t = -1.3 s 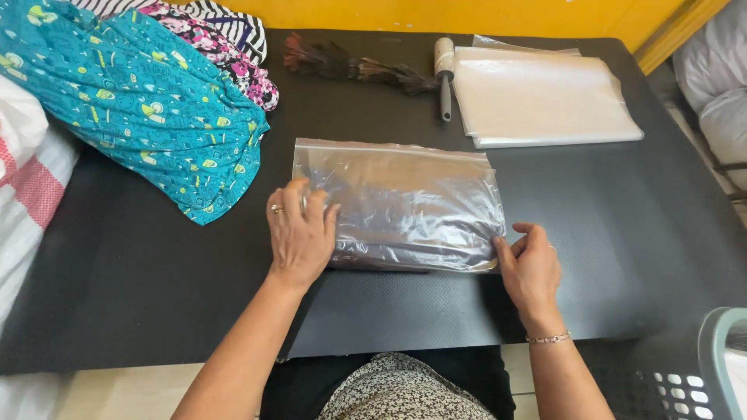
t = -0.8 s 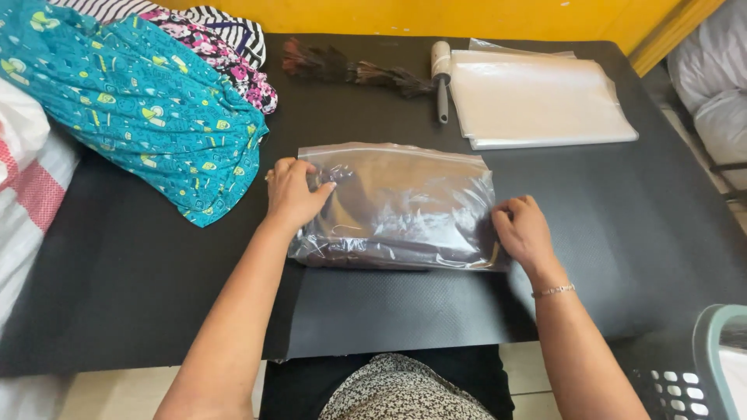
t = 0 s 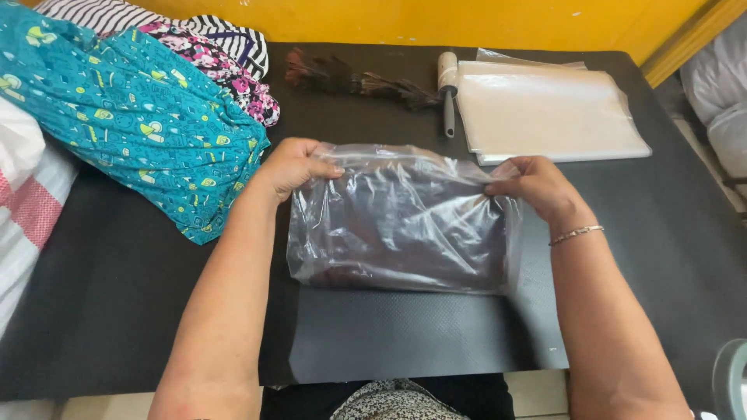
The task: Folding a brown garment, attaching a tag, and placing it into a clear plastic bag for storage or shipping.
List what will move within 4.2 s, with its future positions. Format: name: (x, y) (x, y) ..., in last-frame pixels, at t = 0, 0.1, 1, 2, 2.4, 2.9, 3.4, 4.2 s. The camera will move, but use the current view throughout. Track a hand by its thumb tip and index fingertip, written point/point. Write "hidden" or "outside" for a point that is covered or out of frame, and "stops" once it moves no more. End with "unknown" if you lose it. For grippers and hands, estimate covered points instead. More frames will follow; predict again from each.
brown garment in clear plastic bag: (404, 222) (408, 194) (408, 224) (407, 239) (403, 245) (404, 242) (399, 258) (709, 298)
left hand: (342, 175)/(336, 162) (338, 156)/(329, 137) (344, 273)/(349, 247) (424, 252)/(413, 207) (380, 250)/(345, 210) (363, 239)/(324, 234) (364, 250)/(352, 246) (609, 242)/(599, 225)
right hand: (486, 191)/(490, 180) (504, 173)/(516, 159) (493, 278)/(497, 253) (423, 254)/(437, 214) (468, 262)/(491, 229) (470, 245)/(493, 237) (465, 249)/(481, 248) outside

